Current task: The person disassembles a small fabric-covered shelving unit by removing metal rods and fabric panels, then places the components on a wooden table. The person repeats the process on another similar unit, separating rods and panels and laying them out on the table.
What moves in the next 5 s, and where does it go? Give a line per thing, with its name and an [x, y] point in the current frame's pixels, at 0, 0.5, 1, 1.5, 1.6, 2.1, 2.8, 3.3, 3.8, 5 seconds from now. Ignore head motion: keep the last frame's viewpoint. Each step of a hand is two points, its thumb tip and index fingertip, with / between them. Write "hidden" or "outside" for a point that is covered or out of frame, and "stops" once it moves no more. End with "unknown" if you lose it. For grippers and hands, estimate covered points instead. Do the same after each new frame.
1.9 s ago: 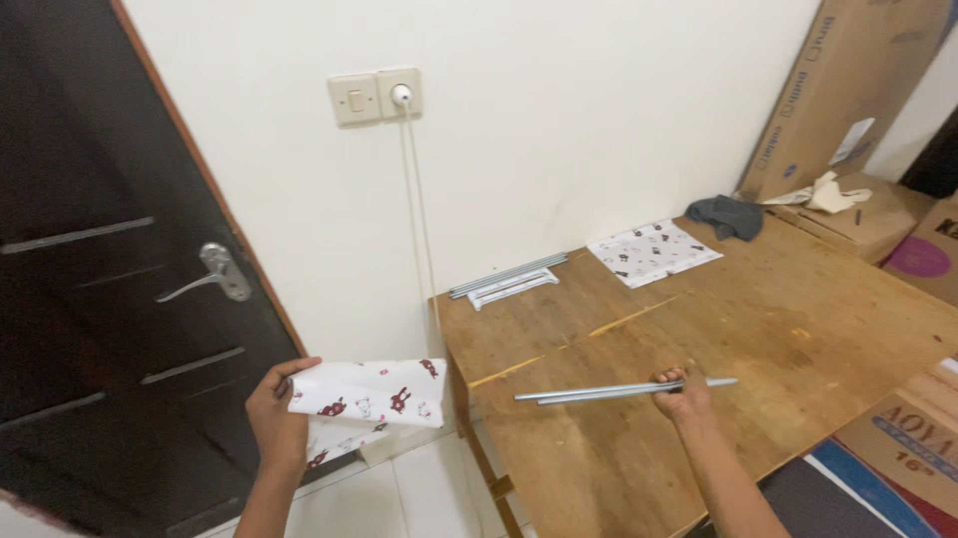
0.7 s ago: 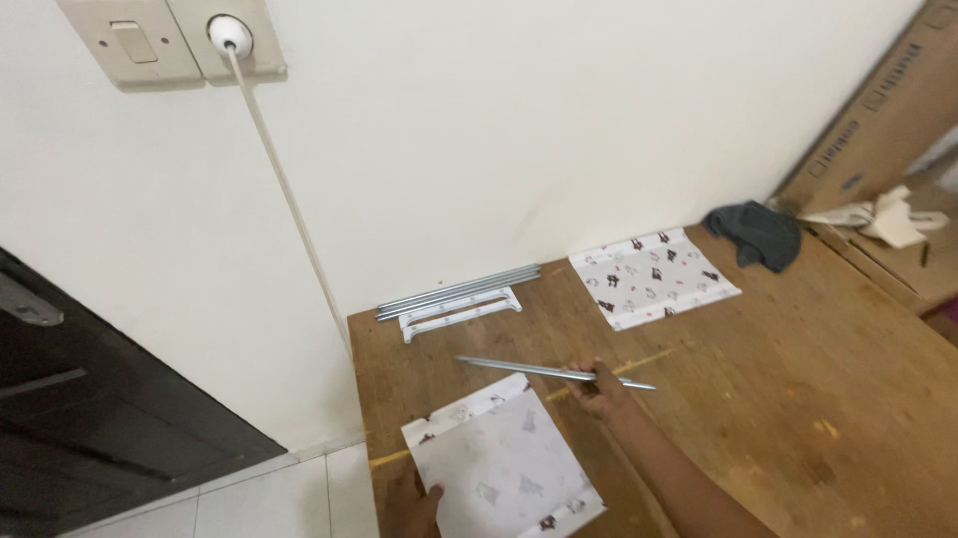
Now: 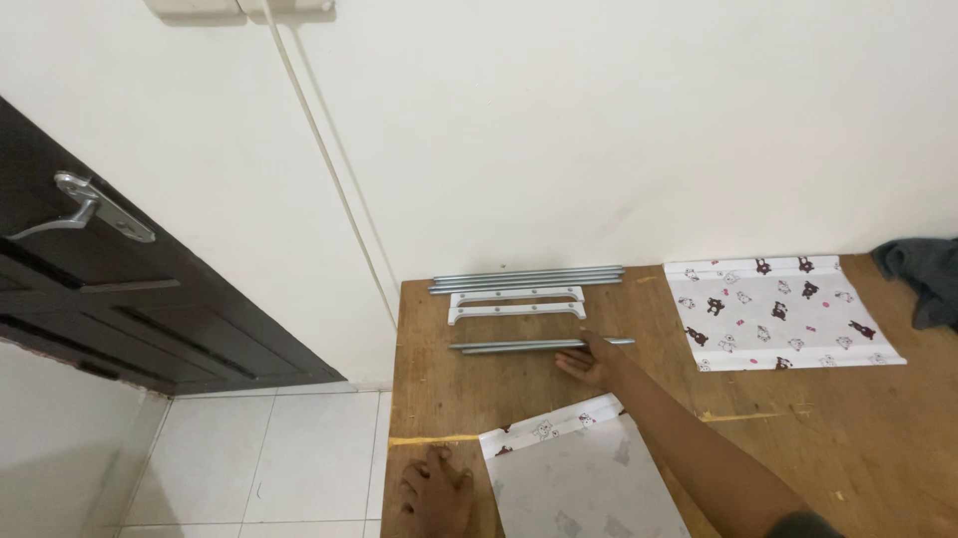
white bear-print fabric panel: [576, 478] [576, 478] [576, 478] [576, 478] [588, 505] outside [926, 428] [876, 455] [860, 486] [910, 478]
pair of grey metal rods: [542, 345] [525, 353] [528, 366] stops
left hand: [471, 479]/[443, 453] [465, 481]/[457, 460] [467, 479]/[460, 463] [472, 472]/[455, 449] [494, 479]/[473, 440] [556, 485]/[552, 467] [804, 501]/[780, 455] [811, 522]/[782, 483] outside/[755, 526] [726, 500]/[708, 471]
right hand: [581, 330]/[575, 338] [539, 376]/[529, 334] [534, 376]/[533, 362] [570, 412]/[564, 392] [586, 443]/[576, 421] [683, 507]/[685, 487] outside outside outside outside/[932, 508]

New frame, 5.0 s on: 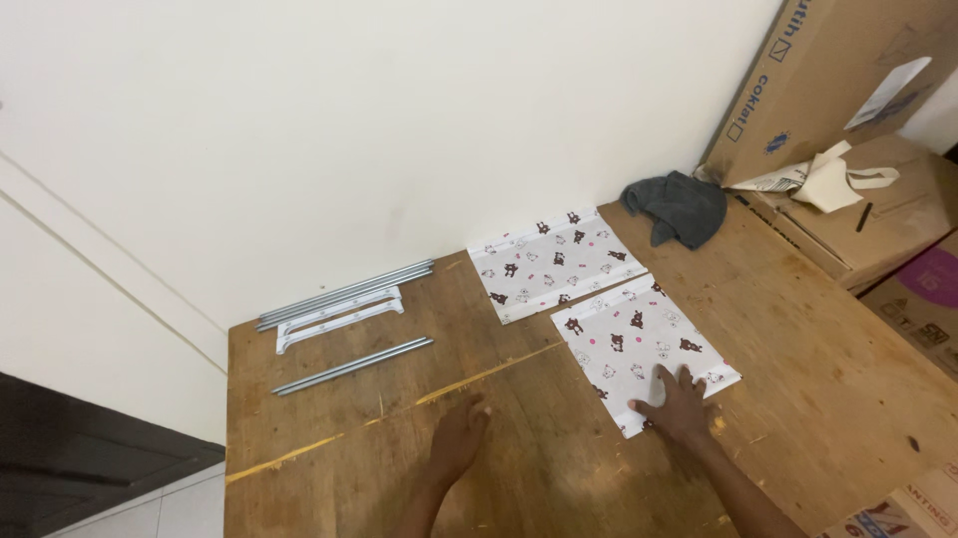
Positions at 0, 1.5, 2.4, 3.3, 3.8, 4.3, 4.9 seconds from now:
white bear-print fabric panel: [644, 350] [620, 371] stops
left hand: [487, 412]/[482, 396] outside/[58, 501] unknown
right hand: [629, 406]/[660, 366] [252, 442]/[269, 380] outside unknown

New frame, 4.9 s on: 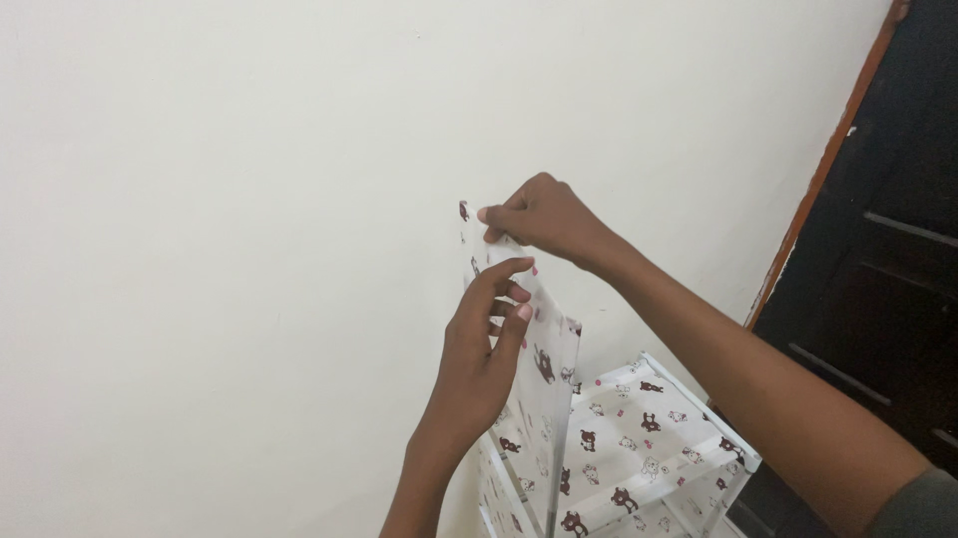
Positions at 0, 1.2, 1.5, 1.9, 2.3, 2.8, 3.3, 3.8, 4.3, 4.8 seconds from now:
white bear-print fabric panel: [531, 344] [658, 252] [653, 318] [657, 437] [842, 509] outside outside hidden hidden hidden
left hand: [523, 312]/[526, 276] [529, 272]/[521, 252] [540, 284]/[525, 254] [589, 375]/[565, 306] [792, 480]/[773, 398] outside unknown
right hand: [482, 218]/[494, 236] [720, 139]/[706, 151] [755, 259]/[725, 240] [800, 412]/[775, 379] outside outside unknown

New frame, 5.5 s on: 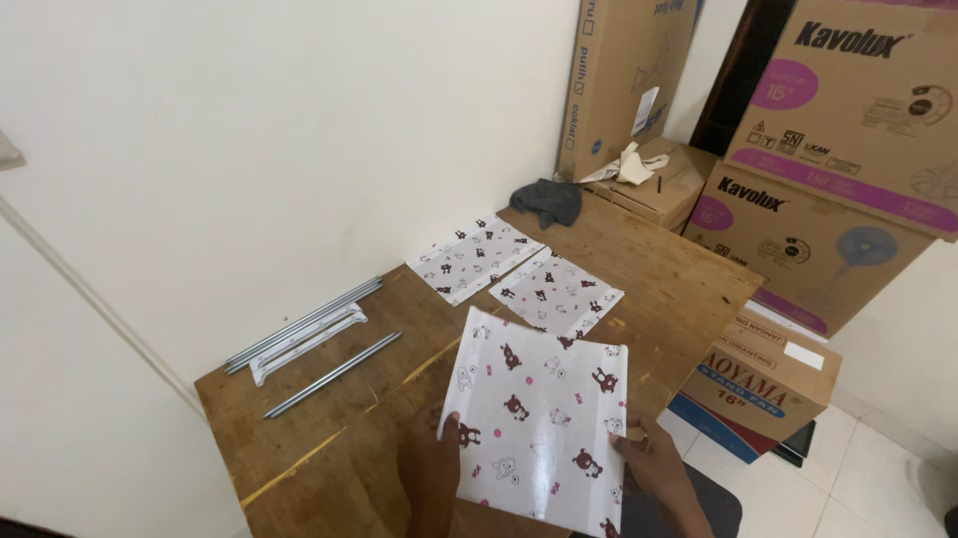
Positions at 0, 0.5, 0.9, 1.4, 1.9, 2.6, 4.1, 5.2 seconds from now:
white bear-print fabric panel: [536, 421] [556, 333] [567, 295] [567, 295] [563, 283] [507, 301] hidden hidden
left hand: [452, 416]/[444, 409] [473, 376]/[468, 368] [542, 381]/[536, 360] [542, 397]/[539, 369] [495, 369]/[486, 361] [231, 475]/[147, 497] unknown
right hand: [616, 439]/[619, 430] [616, 355]/[616, 354] [600, 323]/[603, 325] [593, 321]/[603, 327] [554, 337]/[557, 322] [332, 362]/[325, 326] unknown

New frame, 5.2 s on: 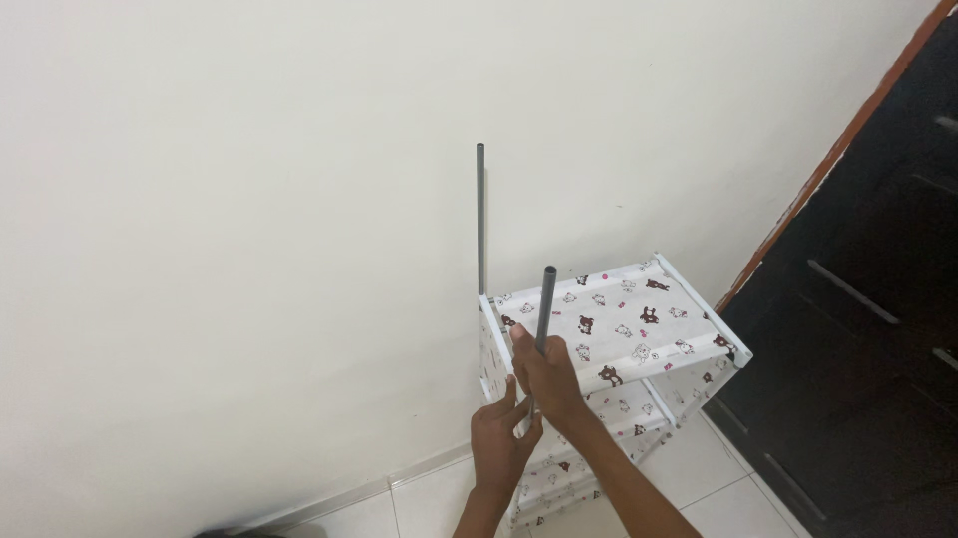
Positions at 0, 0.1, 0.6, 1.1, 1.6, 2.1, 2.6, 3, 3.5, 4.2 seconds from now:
grey metal rod: [540, 336] [558, 300] [588, 272] [512, 214] [493, 210] [494, 206] [493, 211] [496, 118] [570, 215] [660, 350]
grey metal rod: [481, 220] [481, 220] [481, 220] [481, 220] [490, 213] [487, 208] [487, 211] [484, 122] [563, 210] [662, 338]
left hand: [540, 418]/[531, 401] [537, 416]/[534, 393] [511, 349]/[487, 320] [513, 323]/[491, 298] [511, 313]/[493, 288] [508, 312]/[488, 284] [504, 313]/[489, 285] [502, 314]/[487, 288] [540, 260]/[557, 266] [579, 356]/[592, 338]
right hand: [515, 323]/[532, 368] [526, 292]/[546, 338] [560, 261]/[543, 270] [499, 221]/[500, 212] [472, 201]/[489, 234] [465, 205]/[491, 217] [468, 203]/[486, 222] [461, 134]/[495, 148] [548, 193]/[561, 223] [734, 336]/[757, 327]

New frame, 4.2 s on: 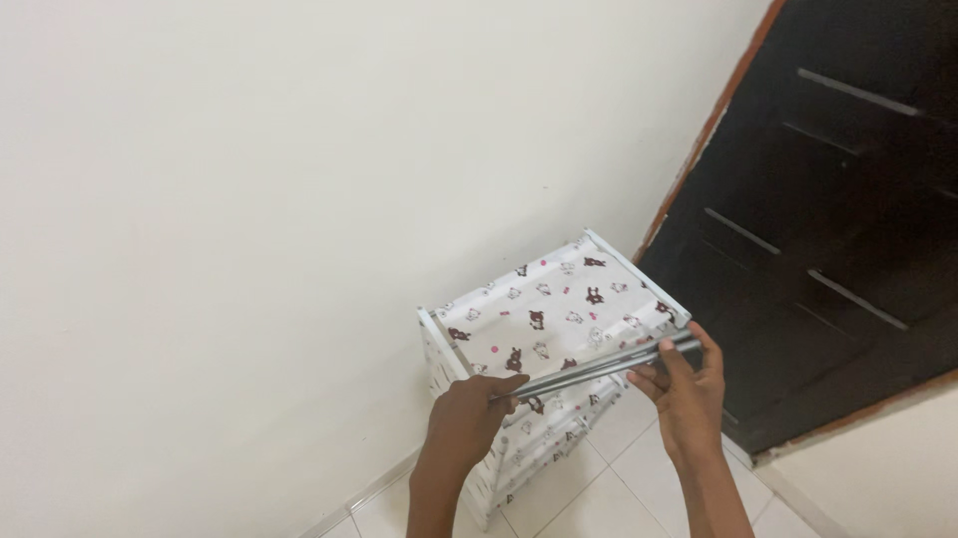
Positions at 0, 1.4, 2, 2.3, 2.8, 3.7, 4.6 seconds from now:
grey metal rod: [596, 369] outside outside outside outside outside outside
grey metal rod: [594, 362] outside outside outside outside outside outside
left hand: [511, 401]/[523, 375] outside outside outside outside outside outside
right hand: [665, 343]/[686, 324] outside outside outside outside outside outside

